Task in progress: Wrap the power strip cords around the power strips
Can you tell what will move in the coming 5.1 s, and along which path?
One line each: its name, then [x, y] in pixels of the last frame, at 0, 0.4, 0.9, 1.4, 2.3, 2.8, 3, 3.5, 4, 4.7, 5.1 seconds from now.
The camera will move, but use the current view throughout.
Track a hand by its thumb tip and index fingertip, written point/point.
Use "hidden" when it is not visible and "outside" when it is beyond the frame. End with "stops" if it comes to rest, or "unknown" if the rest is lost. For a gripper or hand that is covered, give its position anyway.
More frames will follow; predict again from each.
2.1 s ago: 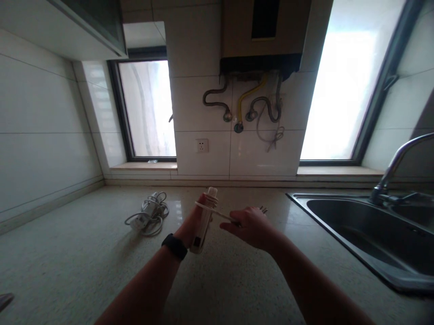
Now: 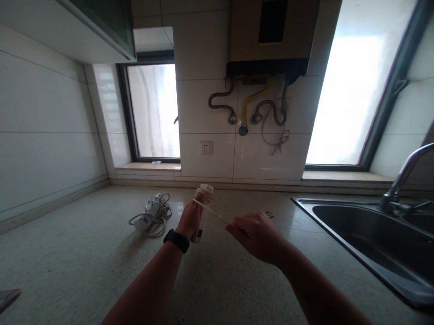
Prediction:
white power strip with off-white cord: [202, 212] [210, 224] [230, 260] [235, 242] [221, 227] [217, 225] [217, 225] [222, 223] [222, 220] [221, 220] [227, 221]
left hand: [205, 196]/[209, 203] [203, 197]/[220, 222] [243, 245]/[243, 261] [242, 244]/[237, 236] [227, 227]/[228, 222] [224, 220]/[225, 214] [230, 223]/[227, 215] [226, 217]/[221, 210] [225, 215]/[220, 207] [227, 218]/[224, 208] [231, 223]/[228, 206]
right hand: [229, 225]/[241, 236] [238, 223]/[246, 232] [243, 234]/[246, 233] [238, 219]/[237, 215] [231, 213]/[229, 209] [224, 228]/[217, 209] [225, 223]/[217, 210] [231, 216]/[226, 202] [231, 213]/[226, 203] [232, 209]/[231, 213] [240, 206]/[238, 205]

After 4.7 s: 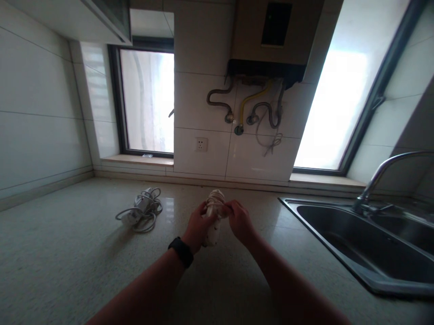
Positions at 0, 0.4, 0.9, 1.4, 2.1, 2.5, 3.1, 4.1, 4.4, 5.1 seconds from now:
white power strip with off-white cord: [214, 217] [220, 218] [217, 217] [217, 216] [218, 214] [218, 221] [214, 220] [222, 224] [221, 223] [220, 227]
left hand: [220, 215]/[218, 205] [224, 219]/[222, 203] [221, 216]/[212, 204] [222, 220]/[212, 204] [223, 221]/[217, 202] [223, 219]/[219, 204] [220, 213]/[220, 210] [224, 218]/[228, 213] [218, 211]/[226, 209] [228, 225]/[227, 211]
right hand: [226, 207]/[224, 210] [233, 204]/[232, 202] [222, 212]/[222, 202] [225, 210]/[225, 208] [233, 216]/[231, 212] [228, 223]/[227, 217] [233, 223]/[229, 218] [229, 221]/[225, 226] [230, 217]/[223, 223] [228, 222]/[223, 216]

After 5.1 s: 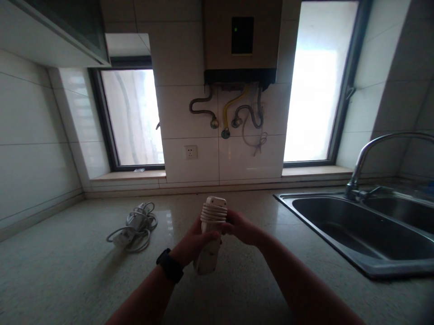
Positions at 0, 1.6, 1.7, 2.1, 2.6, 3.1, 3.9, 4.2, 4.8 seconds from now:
white power strip with off-white cord: [211, 235] [210, 215] [210, 216] [209, 216] [208, 216] [207, 214] [206, 216] [205, 218] [211, 243]
left hand: [216, 231]/[217, 216] [211, 222]/[204, 206] [208, 224]/[204, 208] [205, 228]/[203, 214] [205, 227]/[202, 216] [206, 226]/[203, 209] [208, 234]/[206, 216] [212, 231]/[207, 213] [220, 247]/[223, 240]

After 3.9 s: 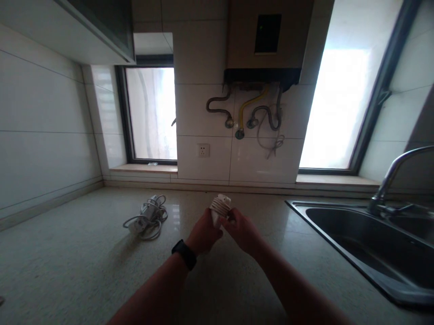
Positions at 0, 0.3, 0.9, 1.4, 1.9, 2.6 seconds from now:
white power strip with off-white cord: [218, 215] [216, 216] [223, 241] [227, 228] [222, 215] [222, 215]
left hand: [219, 233]/[218, 214] [223, 229]/[218, 211] [231, 247]/[234, 240] [205, 203]/[222, 212] [231, 228]/[231, 219] [227, 221]/[229, 217]
right hand: [222, 220]/[224, 217] [225, 215]/[228, 211] [234, 237]/[229, 212] [236, 227]/[235, 222] [228, 212]/[228, 215] [231, 217]/[224, 209]

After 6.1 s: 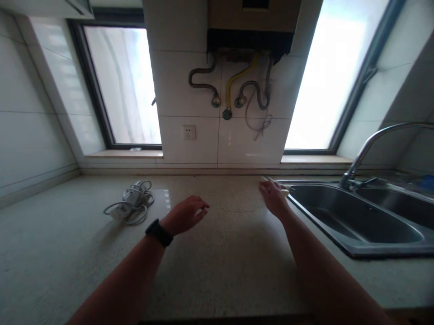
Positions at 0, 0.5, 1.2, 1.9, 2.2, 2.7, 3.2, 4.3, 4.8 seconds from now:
white power strip with grey cord: [130, 202] [133, 198] [131, 198] [176, 193] [198, 199] [215, 201] [211, 205] [204, 195] [203, 194]
left hand: [207, 213]/[210, 210] [148, 196]/[127, 187] [148, 197]/[129, 188] [182, 194]/[172, 186] [203, 191]/[198, 192] [217, 206]/[215, 196] [214, 206]/[211, 198] [206, 200]/[197, 187] [206, 200]/[197, 186]
right hand: [260, 188]/[260, 186] [237, 207]/[235, 203] [237, 209]/[236, 209] [234, 208]/[233, 209] [224, 205]/[224, 196] [220, 213]/[226, 188] [219, 223]/[223, 187] [230, 206]/[226, 185] [231, 203]/[228, 185]

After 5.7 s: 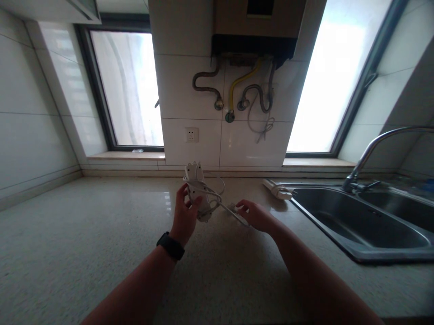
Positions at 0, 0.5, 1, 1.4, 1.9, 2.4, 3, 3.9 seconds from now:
white power strip with grey cord: [197, 190] [212, 197] [215, 197] [214, 194] [212, 200] [217, 202] [182, 198] [167, 202]
left hand: [201, 197]/[189, 185] [214, 205]/[200, 186] [215, 205]/[212, 189] [216, 207]/[205, 184] [215, 209]/[203, 184] [203, 218]/[220, 198] [168, 206]/[180, 190] [158, 207]/[160, 196]
right hand: [239, 209]/[237, 207] [220, 224]/[220, 197] [227, 206]/[224, 197] [227, 205]/[225, 202] [236, 197]/[234, 203] [272, 180]/[267, 183] [262, 184]/[258, 189] [241, 213]/[239, 213]

